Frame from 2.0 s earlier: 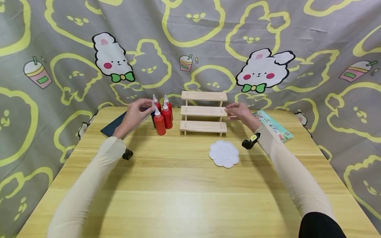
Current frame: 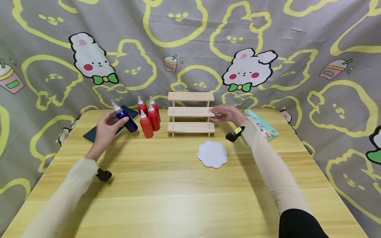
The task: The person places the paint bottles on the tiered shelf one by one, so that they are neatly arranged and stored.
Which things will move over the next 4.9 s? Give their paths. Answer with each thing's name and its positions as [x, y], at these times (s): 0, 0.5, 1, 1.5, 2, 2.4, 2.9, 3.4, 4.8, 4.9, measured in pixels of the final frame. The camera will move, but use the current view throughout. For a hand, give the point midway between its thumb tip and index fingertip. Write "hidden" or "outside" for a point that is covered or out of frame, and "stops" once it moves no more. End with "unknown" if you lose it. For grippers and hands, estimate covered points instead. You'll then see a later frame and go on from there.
dark blue paint bottle: [126, 120] [119, 73] [163, 84] [179, 91] [189, 90] [196, 87] stops
left hand: [122, 114] [112, 63] [162, 73] [179, 82] [190, 80] [198, 78] [200, 78] [201, 78] [147, 86] [141, 90]

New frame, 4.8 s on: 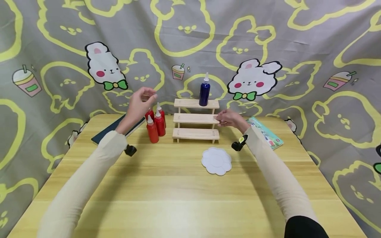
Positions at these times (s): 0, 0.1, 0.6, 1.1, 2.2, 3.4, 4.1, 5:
orange-red paint bottle: [152, 132] [152, 132] [152, 132] [153, 131] [160, 132] [187, 93] [191, 93] [191, 93]
left hand: [155, 93] [150, 96] [146, 110] [155, 124] [159, 130] [188, 87] [191, 86] [192, 86]

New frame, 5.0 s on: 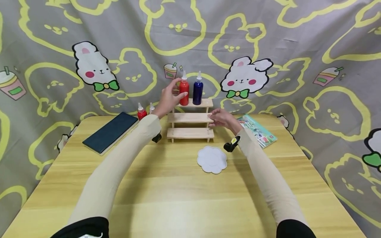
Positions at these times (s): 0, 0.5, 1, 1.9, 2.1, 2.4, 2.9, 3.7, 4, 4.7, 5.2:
red paint bottle: [155, 125] [155, 125] [155, 125] [155, 125] [155, 125] [155, 125] [154, 126] [155, 127] [157, 117] [178, 106] [191, 106]
left hand: [185, 85] [185, 85] [172, 81] [146, 105] [145, 108] [147, 113] [153, 121] [155, 122] [157, 112] [178, 101] [193, 100]

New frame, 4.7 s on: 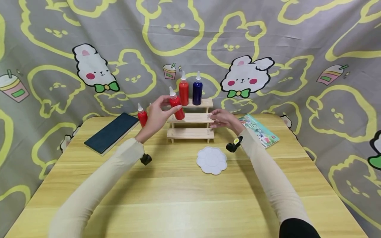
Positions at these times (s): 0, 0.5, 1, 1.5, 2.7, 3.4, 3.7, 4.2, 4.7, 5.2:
red paint bottle: [177, 107] [191, 106] [196, 107] stops
red paint bottle: [143, 118] [143, 118] [143, 118] [143, 118] [143, 118] [143, 118] [143, 118] [142, 121] [141, 121] [130, 105]
left hand: [177, 101] [192, 101] [199, 102] [199, 102] [180, 103] [138, 101] [138, 105] [142, 113] [140, 114] [130, 100]

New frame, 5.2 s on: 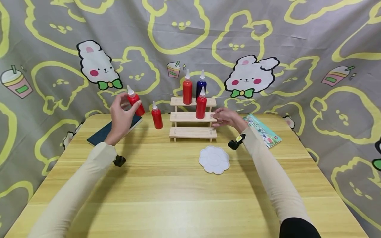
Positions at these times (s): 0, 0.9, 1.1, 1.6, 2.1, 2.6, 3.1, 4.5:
red paint bottle: [136, 103] [181, 103] [184, 106] [187, 107] stops
red paint bottle: [157, 118] [157, 118] [157, 118] [157, 118] [157, 118] [157, 118] [157, 118] [158, 103]
left hand: [134, 97] [182, 94] [186, 97] [189, 99] [190, 100] [174, 98] [152, 100] [160, 97]

